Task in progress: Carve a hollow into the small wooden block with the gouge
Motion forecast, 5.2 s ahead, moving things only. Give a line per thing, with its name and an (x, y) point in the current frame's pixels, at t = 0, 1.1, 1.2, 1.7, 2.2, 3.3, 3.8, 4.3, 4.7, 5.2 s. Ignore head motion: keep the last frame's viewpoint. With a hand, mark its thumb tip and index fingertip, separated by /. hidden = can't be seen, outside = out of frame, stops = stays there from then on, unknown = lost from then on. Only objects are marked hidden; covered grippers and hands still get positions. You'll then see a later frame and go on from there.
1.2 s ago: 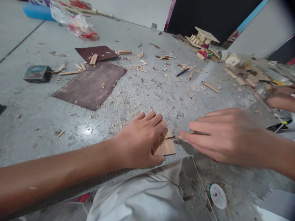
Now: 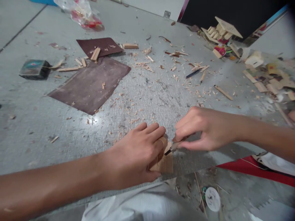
small carved wooden block: (163, 160) (160, 127) (162, 130) (170, 133) (172, 133) (178, 138) (175, 139) (172, 140) (172, 141) (172, 136)
carving gouge: (177, 144) (181, 128) (183, 121) (198, 119) (202, 119) (219, 126) (213, 133) (202, 135) (203, 136) (202, 142)
left hand: (160, 172)/(159, 154) (166, 142)/(161, 117) (167, 141)/(164, 118) (174, 140)/(171, 122) (175, 136)/(177, 120) (184, 168)/(186, 116) (184, 132)/(176, 111) (189, 131)/(176, 123) (187, 131)/(175, 127) (178, 128)/(172, 125)
right hand: (176, 141)/(184, 150) (175, 136)/(171, 124) (179, 132)/(173, 130) (190, 135)/(184, 122) (193, 138)/(188, 121) (196, 172)/(205, 127) (191, 166)/(200, 143) (187, 170)/(191, 147) (187, 172)/(191, 148) (187, 156)/(194, 143)

